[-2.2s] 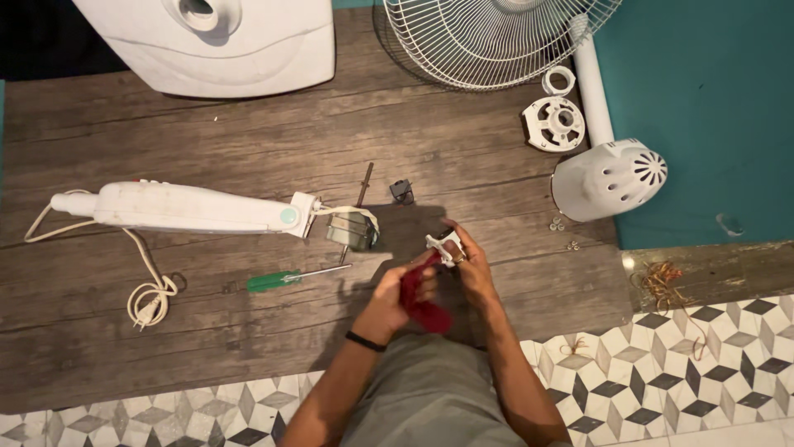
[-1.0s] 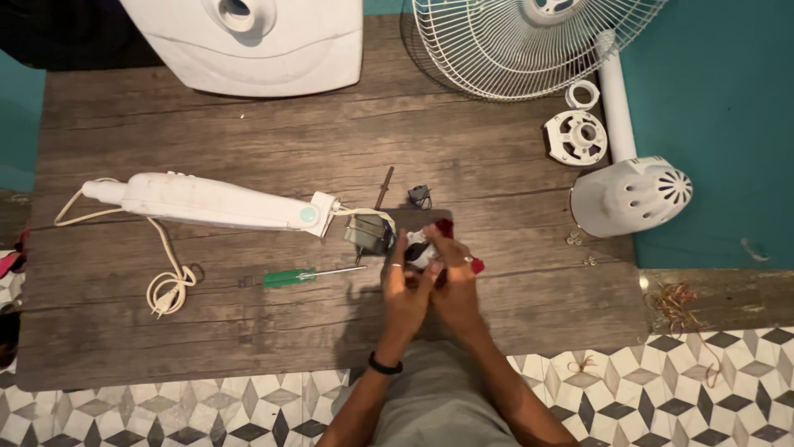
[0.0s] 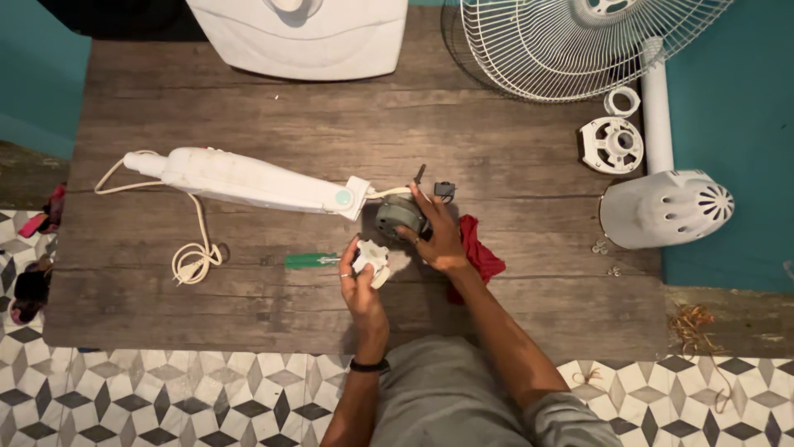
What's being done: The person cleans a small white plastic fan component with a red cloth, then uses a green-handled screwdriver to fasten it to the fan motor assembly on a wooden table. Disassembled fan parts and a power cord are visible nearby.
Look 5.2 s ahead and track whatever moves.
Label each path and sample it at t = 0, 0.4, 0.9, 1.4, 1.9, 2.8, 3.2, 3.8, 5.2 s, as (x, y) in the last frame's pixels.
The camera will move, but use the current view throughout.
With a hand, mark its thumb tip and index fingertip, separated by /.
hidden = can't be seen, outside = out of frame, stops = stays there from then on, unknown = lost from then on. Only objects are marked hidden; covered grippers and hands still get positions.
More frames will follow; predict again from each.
small white plastic gearbox: (370, 261) (395, 258) (433, 231) (441, 231) (447, 225) (442, 208) stops
grey metal fan motor: (401, 219) (442, 224) (456, 224) (461, 225) (460, 219) stops
white fan column with power cord: (261, 183) (292, 198) (304, 196) (308, 184) (303, 184) stops
left hand: (369, 266)/(357, 240) (399, 264)/(381, 238) (441, 244)/(418, 209) (450, 241)/(428, 209) (451, 248)/(440, 202) (445, 226)/(437, 195) (446, 231)/(445, 186) (448, 232)/(441, 182) (448, 231)/(449, 185)
right hand: (397, 230)/(413, 184) (448, 215)/(457, 195) (483, 200)/(463, 197) (488, 198)/(465, 198) (487, 193)/(463, 195) (487, 189)/(462, 192) stops

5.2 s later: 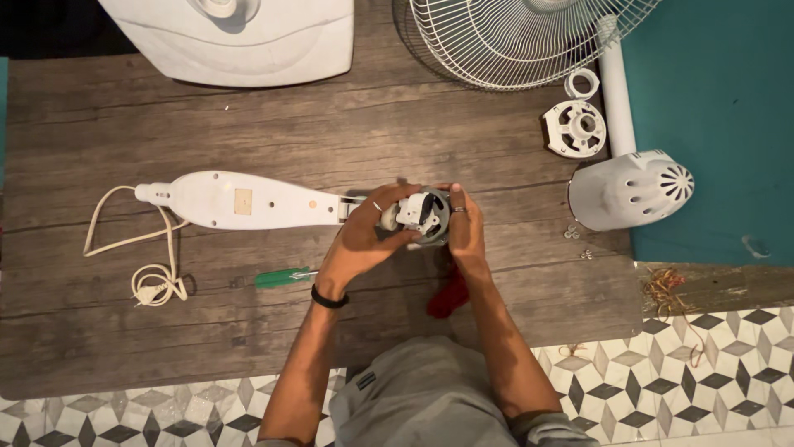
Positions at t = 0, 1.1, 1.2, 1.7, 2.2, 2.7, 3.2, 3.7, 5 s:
small white plastic gearbox: (413, 212) (420, 207) (419, 207) (422, 202) (423, 195) (434, 193) (471, 200) (470, 200) (450, 199)
grey metal fan motor: (433, 219) (435, 215) (435, 213) (435, 210) (436, 206) (445, 205) (485, 213) (481, 216) (463, 210)
white fan column with power cord: (254, 202) (259, 201) (258, 202) (259, 202) (261, 202) (269, 200) (310, 224) (322, 233) (287, 198)
left hand: (419, 236)/(416, 189) (426, 229)/(415, 193) (429, 226)/(413, 189) (451, 235)/(412, 188) (453, 230)/(412, 178) (462, 229)/(427, 178) (491, 232)/(468, 184) (489, 238)/(464, 182) (473, 230)/(441, 183)
right hand: (459, 185)/(431, 191) (461, 181)/(435, 188) (461, 181)/(435, 188) (480, 186)/(447, 173) (475, 198)/(456, 183) (476, 201)/(466, 183) (507, 230)/(512, 215) (576, 255)/(589, 257) (477, 219)/(484, 216)

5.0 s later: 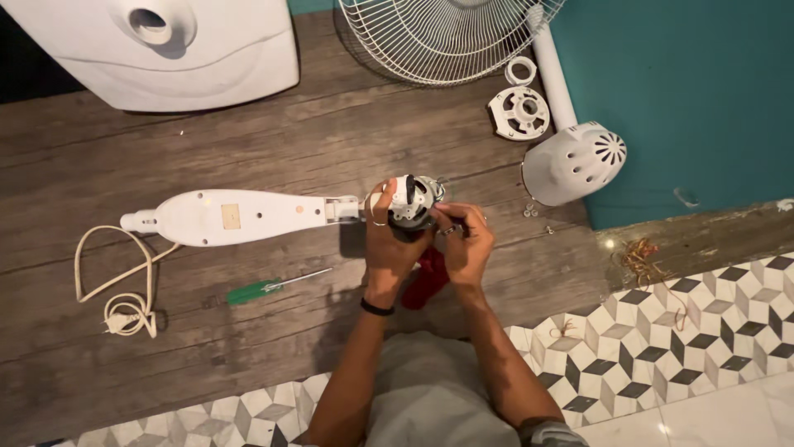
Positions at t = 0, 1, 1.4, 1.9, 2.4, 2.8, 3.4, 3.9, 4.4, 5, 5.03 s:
grey metal fan motor: (417, 205) (412, 217) stops
right hand: (435, 213)/(441, 210) (431, 206)/(430, 196) (425, 206)/(421, 196) (432, 204)/(421, 192) (427, 210)/(421, 202) (427, 206)/(420, 196) (421, 217)/(422, 203) (432, 206)/(433, 198) (429, 208)/(424, 198) (426, 215)/(423, 205) (426, 216)/(423, 205)

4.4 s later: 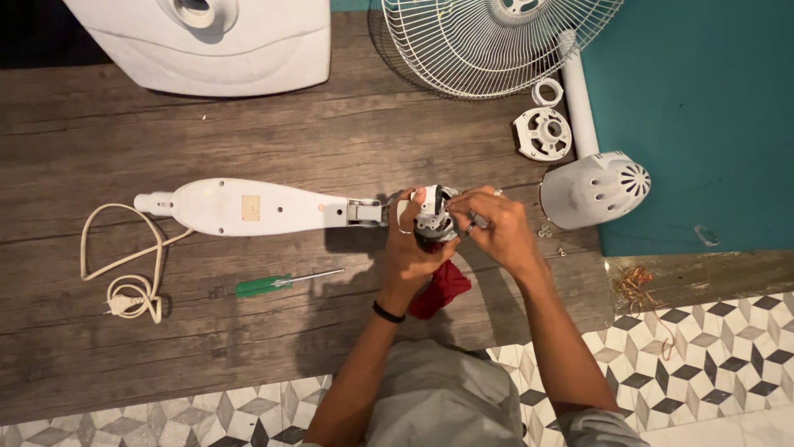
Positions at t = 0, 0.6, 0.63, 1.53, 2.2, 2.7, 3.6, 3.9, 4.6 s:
grey metal fan motor: (437, 225) (434, 226) (434, 226) (435, 227) (440, 228) (442, 226) (447, 214) stops
green-handled screwdriver: (273, 284) (273, 284) (273, 284) (273, 284) (273, 284) (273, 284) (273, 284) (273, 284) (333, 273)
left hand: (455, 241)/(421, 192) (450, 239)/(420, 193) (450, 240)/(420, 193) (454, 242)/(423, 192) (453, 245)/(425, 194) (456, 241)/(425, 193) (440, 248)/(425, 187) (392, 258)/(383, 236) (332, 278)/(336, 270)
right hand: (456, 216)/(452, 206) (451, 223)/(450, 213) (451, 223)/(450, 213) (446, 225)/(453, 209) (448, 218)/(450, 205) (446, 214)/(446, 198) (423, 223)/(442, 184) (424, 218)/(443, 182) (420, 225)/(436, 185)

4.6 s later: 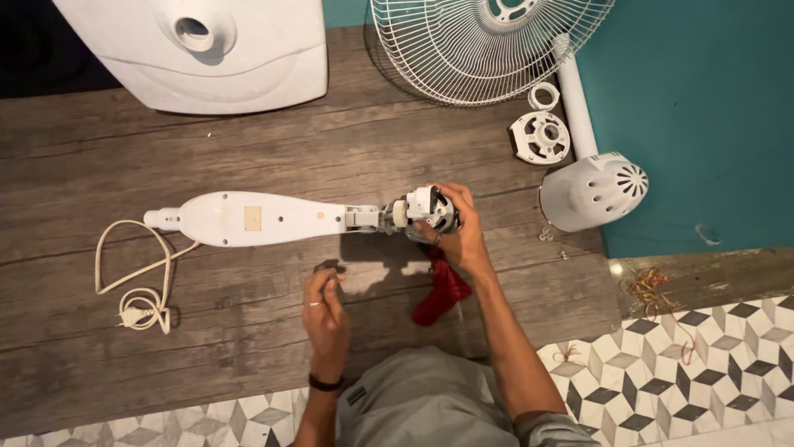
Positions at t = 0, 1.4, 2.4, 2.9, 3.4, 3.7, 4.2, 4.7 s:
green-handled screwdriver: (333, 276) (408, 262) (390, 181) (406, 175) (406, 175) (408, 173) (411, 175) (415, 169)
left hand: (332, 282)/(335, 273) (406, 270)/(394, 217) (417, 191)/(402, 169) (428, 187)/(416, 170) (428, 189)/(419, 167) (430, 192)/(425, 163) (425, 194)/(425, 156) (439, 183)/(432, 162)

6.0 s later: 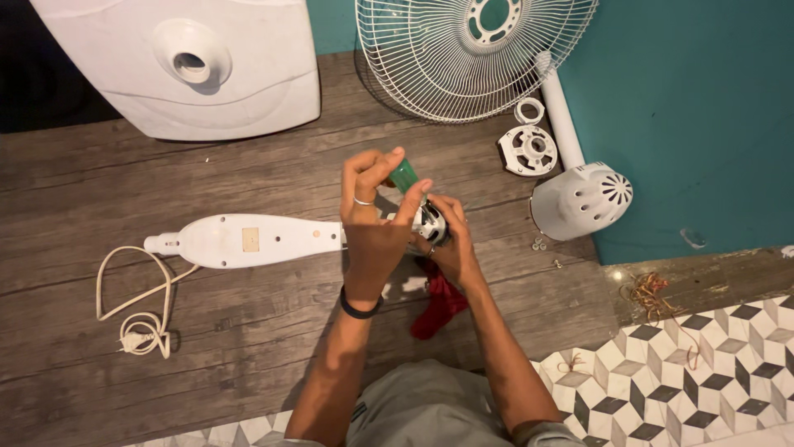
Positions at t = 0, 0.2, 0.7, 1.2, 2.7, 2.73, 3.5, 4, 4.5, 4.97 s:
left hand: (427, 183)/(399, 152) (422, 184)/(402, 150) (424, 185)/(403, 153) (418, 181)/(398, 147) (421, 176)/(395, 150) (419, 176)/(396, 149) (417, 173)/(408, 141) (418, 172)/(405, 136) (414, 172)/(388, 145) (416, 174)/(393, 152)

